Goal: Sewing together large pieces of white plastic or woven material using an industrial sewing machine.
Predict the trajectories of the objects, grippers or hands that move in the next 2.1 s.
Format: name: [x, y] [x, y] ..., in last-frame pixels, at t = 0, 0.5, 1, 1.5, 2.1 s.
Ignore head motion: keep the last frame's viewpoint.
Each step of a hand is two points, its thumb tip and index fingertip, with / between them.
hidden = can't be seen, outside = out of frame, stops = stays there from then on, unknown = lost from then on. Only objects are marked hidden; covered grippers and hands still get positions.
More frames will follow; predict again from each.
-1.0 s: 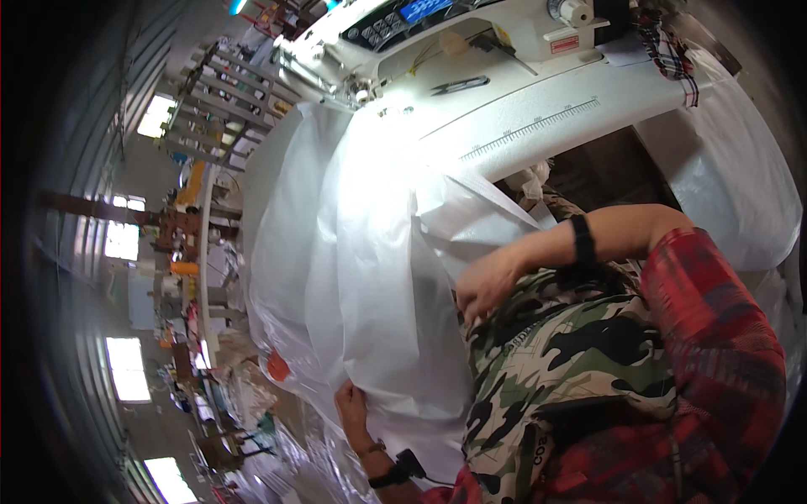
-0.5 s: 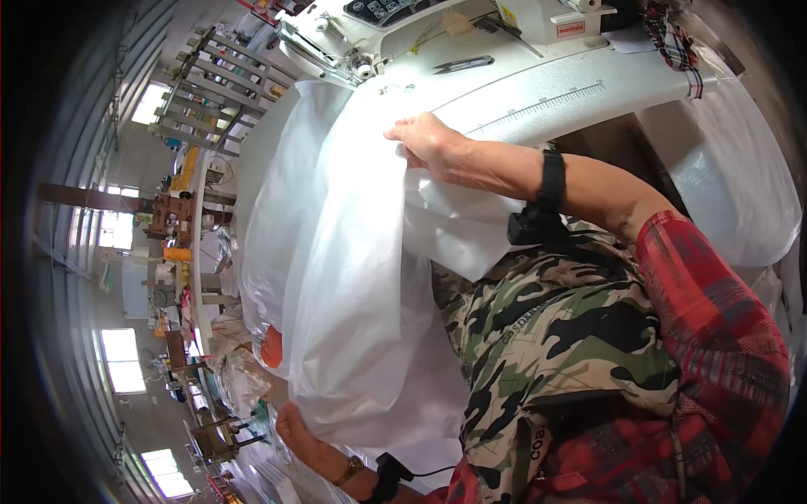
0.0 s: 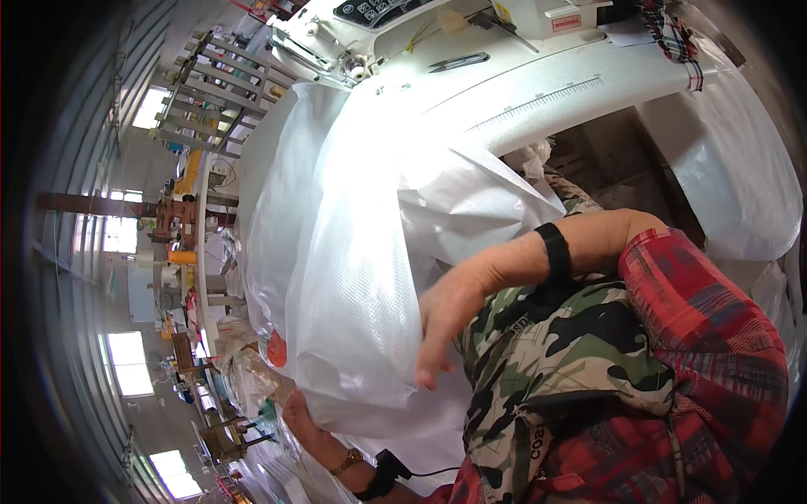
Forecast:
large white woven plastic sheet: [359, 258] [366, 248] [346, 240] [341, 239] [390, 258]
left hand: [292, 391]/[304, 389] [347, 350]/[338, 340] [311, 303]/[326, 303] [289, 289]/[305, 294] [454, 315]/[454, 322]
right hand: [419, 371]/[423, 378] [440, 384]/[430, 363] [408, 171]/[412, 159] [396, 190]/[401, 197] [486, 374]/[493, 354]

